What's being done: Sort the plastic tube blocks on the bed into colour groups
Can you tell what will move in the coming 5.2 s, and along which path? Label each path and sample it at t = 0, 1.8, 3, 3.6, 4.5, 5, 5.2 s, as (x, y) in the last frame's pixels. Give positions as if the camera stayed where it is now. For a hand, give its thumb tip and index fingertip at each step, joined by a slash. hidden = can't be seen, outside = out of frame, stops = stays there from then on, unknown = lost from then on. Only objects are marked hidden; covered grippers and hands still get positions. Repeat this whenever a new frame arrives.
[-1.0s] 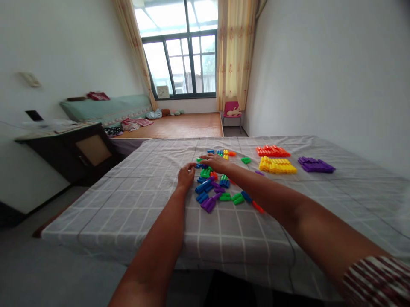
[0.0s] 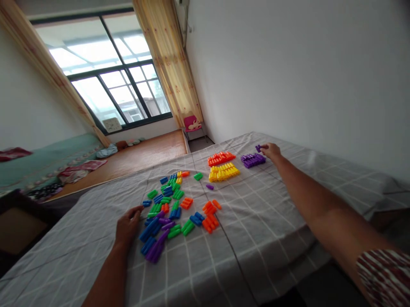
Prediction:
purple tube block: (259, 148) (259, 161) hidden hidden hidden hidden hidden
purple tube block: (155, 252) hidden (182, 190) (235, 149) hidden hidden hidden
left hand: (141, 211)/(143, 208) (199, 215)/(203, 202) (182, 188)/(183, 182) (175, 177)/(174, 173) (148, 199)/(149, 194) (171, 207)/(179, 200) (172, 203)/(172, 199)

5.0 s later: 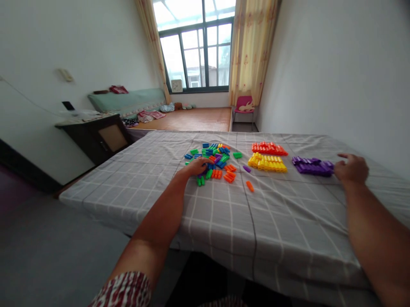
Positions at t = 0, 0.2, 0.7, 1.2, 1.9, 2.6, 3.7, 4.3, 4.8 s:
purple tube block: (218, 158) (218, 158) (217, 157) (216, 158) (229, 156) (256, 156) (349, 171) (326, 165) hidden
left hand: (206, 167)/(214, 165) (208, 163)/(209, 162) (216, 161)/(220, 159) (217, 164)/(218, 161) (228, 160)/(230, 156) (180, 151)/(183, 149) (187, 152)/(187, 153) stops
right hand: (340, 161)/(337, 154) (336, 159)/(333, 153) (335, 157)/(332, 151) (311, 156)/(304, 152) (231, 155)/(227, 156) (255, 157)/(256, 154) (346, 170)/(350, 169) (334, 162)/(337, 166) (267, 151)/(264, 146)

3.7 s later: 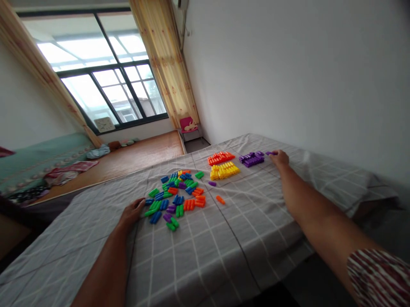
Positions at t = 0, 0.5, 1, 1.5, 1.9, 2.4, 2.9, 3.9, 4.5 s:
purple tube block: (272, 153) (260, 155) hidden hidden hidden hidden hidden hidden hidden
purple tube block: (182, 186) (182, 186) (182, 186) (179, 182) (219, 156) (268, 153) (263, 156) hidden hidden
right hand: (270, 153)/(272, 152) (262, 151)/(265, 153) (220, 163)/(217, 160) (177, 189)/(178, 183) (218, 161)/(219, 156) (268, 154)/(269, 153) (274, 151)/(272, 152) (175, 204)/(175, 199) (171, 200)/(170, 201)

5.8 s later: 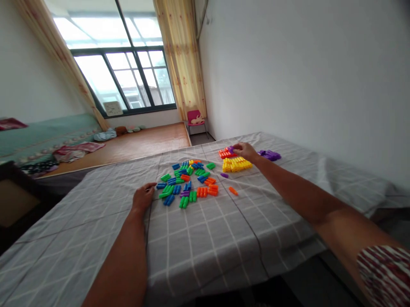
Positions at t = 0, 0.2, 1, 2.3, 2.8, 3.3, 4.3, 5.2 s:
purple tube block: (231, 149) (264, 142) hidden hidden hidden hidden hidden hidden
purple tube block: (185, 194) (185, 194) (185, 194) (277, 148) hidden hidden hidden hidden
orange tube block: (210, 182) (210, 182) (210, 182) (210, 182) (210, 182) (209, 183) (232, 151) hidden
left hand: (153, 187)/(157, 184) (153, 187)/(156, 185) (154, 188)/(157, 185) (154, 187)/(155, 185) (154, 188)/(157, 185) (155, 189)/(158, 186) (155, 189)/(158, 186) (163, 180)/(167, 175)
right hand: (233, 151)/(232, 149) (264, 145)/(265, 143) (228, 153)/(226, 153) (278, 147)/(279, 148) (267, 143)/(267, 145) (208, 181)/(210, 181) (232, 150)/(234, 149) (190, 172)/(186, 168)

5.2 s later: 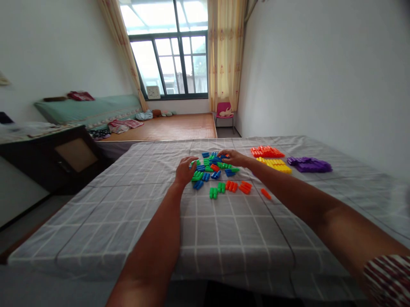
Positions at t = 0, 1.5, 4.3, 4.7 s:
green tube block: hidden (257, 157) (324, 183) (324, 183)
left hand: (196, 163)/(199, 159) (185, 165)/(186, 165) (192, 165)/(191, 164) (203, 170)/(199, 167)
right hand: (221, 161)/(217, 157) (259, 157)/(261, 155) (275, 160)/(268, 161) unknown

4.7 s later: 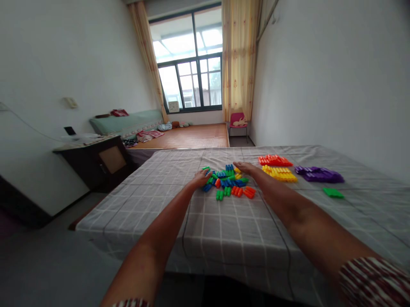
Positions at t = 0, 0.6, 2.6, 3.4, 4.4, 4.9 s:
orange tube block: (249, 192) (249, 192) (264, 156) hidden hidden hidden
orange tube block: (245, 161) (245, 161) (245, 161) (250, 171) hidden hidden
left hand: (212, 173)/(209, 171) (225, 176)/(227, 171) (199, 176)/(201, 174) stops

